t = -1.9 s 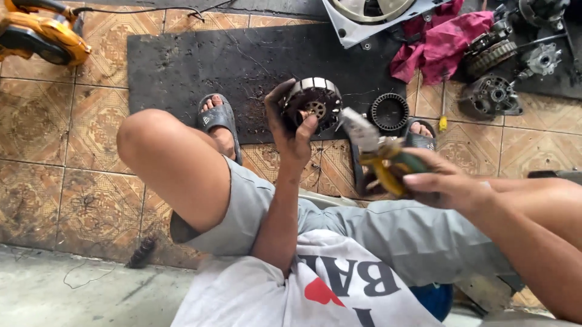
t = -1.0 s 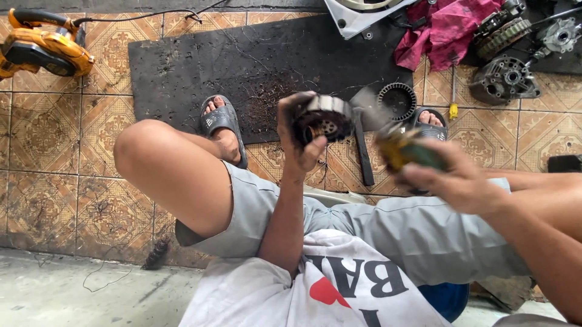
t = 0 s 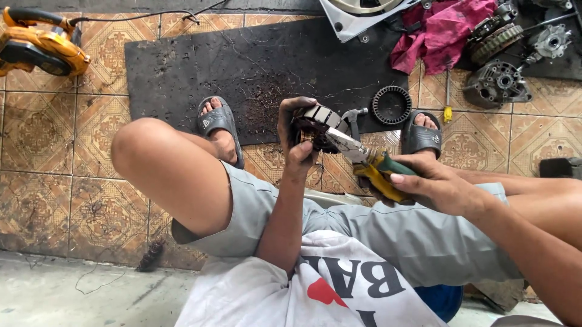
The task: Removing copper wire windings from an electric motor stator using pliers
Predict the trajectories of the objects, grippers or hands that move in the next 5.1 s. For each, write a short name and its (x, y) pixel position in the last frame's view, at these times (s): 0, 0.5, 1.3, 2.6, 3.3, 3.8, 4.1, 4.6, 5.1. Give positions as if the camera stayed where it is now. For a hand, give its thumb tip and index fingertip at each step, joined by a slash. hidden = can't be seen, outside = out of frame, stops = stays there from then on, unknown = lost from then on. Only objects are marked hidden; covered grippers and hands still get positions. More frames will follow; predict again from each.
round slotted motor core with copper windings: (319, 129) (321, 124) (315, 134) (315, 129) (305, 119) (306, 120) (299, 123) (305, 139) (310, 145)
pliers with yellow and green handles: (372, 162) (374, 156) (367, 173) (370, 157) (383, 153) (376, 164) (360, 176) (361, 186) (357, 188)
left hand: (318, 148)/(310, 103) (313, 138)/(308, 102) (303, 139)/(310, 111) (320, 130)/(313, 103) (292, 115)/(297, 98) (285, 103)/(307, 95) (283, 105)/(314, 100) (296, 112)/(327, 126) (305, 118)/(336, 132)
right hand: (393, 180)/(389, 191) (382, 185)/(401, 184) (397, 190)/(376, 195) (399, 168)/(385, 189) (398, 165)/(375, 171) (391, 196)/(396, 201) (373, 201)/(375, 188) (386, 205)/(369, 196) (382, 211)/(371, 193)

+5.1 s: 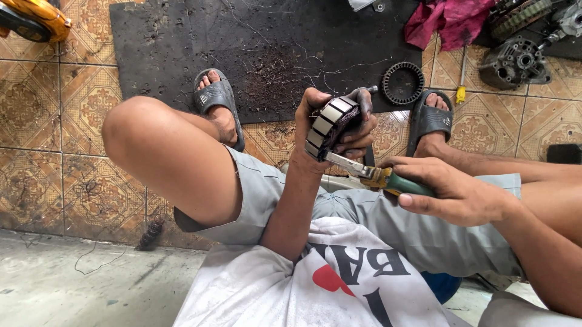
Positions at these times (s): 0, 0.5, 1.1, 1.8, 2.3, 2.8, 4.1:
round slotted motor core with copper windings: (333, 128) (339, 119) (338, 119) (338, 115) (319, 99) (306, 85) (344, 91)
pliers with yellow and green handles: (376, 175) (387, 172) (385, 174) (390, 175) (408, 131) (421, 135) (401, 150)
left hand: (328, 97)/(364, 115) (326, 90)/(363, 97) (328, 89)/(361, 97) (324, 86)/(358, 89) (284, 95)/(289, 77) (291, 92)/(277, 75) (350, 116)/(317, 85)
right hand: (404, 201)/(391, 181) (393, 206)/(394, 190) (392, 207)/(404, 199) (396, 208)/(412, 203) (414, 164)/(430, 169) (439, 166)/(429, 164) (425, 178)/(425, 191)

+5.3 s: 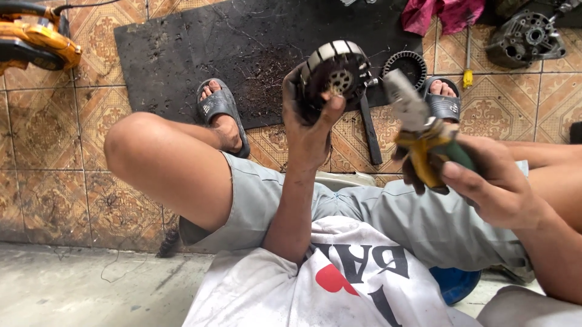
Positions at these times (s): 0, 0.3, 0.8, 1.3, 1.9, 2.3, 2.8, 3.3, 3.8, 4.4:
round slotted motor core with copper windings: (335, 78) (336, 80) (314, 106) (309, 123) (305, 131) (312, 135) (330, 127) (336, 122) (344, 124) (343, 119)
pliers with yellow and green handles: (422, 134) (447, 126) (442, 149) (414, 174) (398, 175) (393, 177) (389, 166) (393, 157) (400, 157) (396, 154)
left hand: (339, 101)/(315, 68) (331, 100)/(312, 65) (294, 107)/(317, 67) (275, 118)/(332, 88) (272, 128)/(333, 105) (276, 126)/(341, 110) (311, 116)/(351, 106) (323, 110)/(355, 96) (338, 115)/(344, 86) (338, 108)/(344, 85)
right hand: (448, 169)/(434, 170) (458, 172)/(440, 130) (433, 182)/(418, 164) (407, 200)/(408, 177) (400, 200)/(405, 186) (396, 201)/(402, 190) (397, 190)/(408, 192) (400, 176)/(409, 187) (401, 173)/(411, 178) (394, 174)/(420, 180)

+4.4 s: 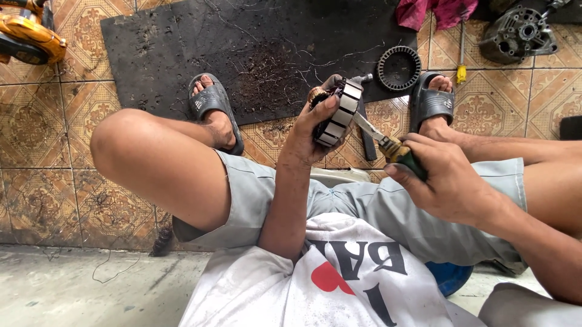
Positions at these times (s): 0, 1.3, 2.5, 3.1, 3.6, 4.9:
round slotted motor core with copper windings: (337, 114) (329, 100) (329, 106) (334, 125) (328, 112) (346, 86)
pliers with yellow and green handles: (391, 148) (373, 129) (382, 136) (384, 158) (380, 147) (387, 125)
left hand: (333, 102)/(338, 79) (314, 73)/(359, 89) (314, 82)/(358, 88) (318, 105)/(358, 94) (307, 84)/(356, 87) (344, 105)/(344, 52)
right hand: (388, 168)/(414, 174) (375, 140)/(395, 157) (378, 157)/(402, 159) (385, 182)/(391, 160) (391, 160)/(407, 169) (385, 141)/(402, 157)

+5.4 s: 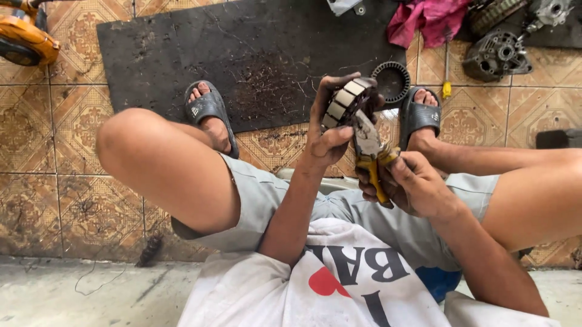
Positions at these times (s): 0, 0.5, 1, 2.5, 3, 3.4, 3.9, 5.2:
round slotted motor core with copper windings: (349, 105) (339, 105) (344, 110) (343, 109) (340, 110) (356, 120) (355, 118) (341, 118)
pliers with yellow and green handles: (375, 158) (386, 149) (375, 153) (370, 155) (375, 154) (381, 162) (395, 154) (387, 157)
left hand: (349, 129)/(357, 73) (330, 123)/(343, 76) (354, 136)/(354, 83) (352, 136)/(354, 81) (353, 134)/(347, 87) (346, 151)/(362, 96) (346, 141)/(364, 93) (354, 140)/(352, 91)
right hand: (392, 154)/(393, 188) (405, 156)/(389, 174) (387, 165)/(386, 182) (385, 166)/(355, 160) (381, 164)/(380, 181) (407, 160)/(394, 193) (427, 159)/(408, 188) (394, 166)/(392, 187)

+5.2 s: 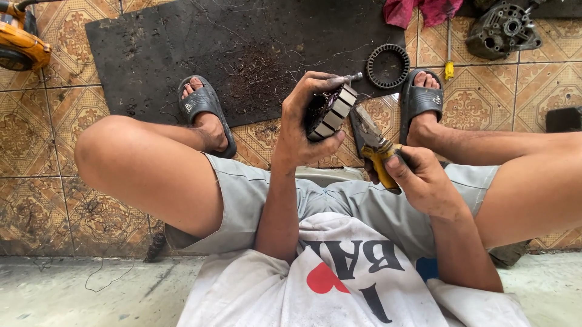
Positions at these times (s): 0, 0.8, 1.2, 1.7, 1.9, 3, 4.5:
round slotted motor core with copper windings: (330, 113) (336, 108) (344, 113) (336, 115) (332, 118) (341, 117) (352, 150)
pliers with yellow and green handles: (382, 151) (389, 134) (393, 132) (383, 149) (380, 154) (421, 137) (410, 145)
left hand: (345, 135)/(340, 84) (336, 137)/(346, 86) (341, 143)/(355, 90) (328, 147)/(350, 89) (324, 151)/(350, 94) (332, 138)/(342, 91) (349, 173)/(372, 139)
right hand: (389, 160)/(388, 182) (379, 154)/(389, 145) (373, 148)/(398, 136) (405, 154)/(397, 180) (408, 158)/(398, 191) (413, 159)/(424, 136) (402, 167)/(414, 150)

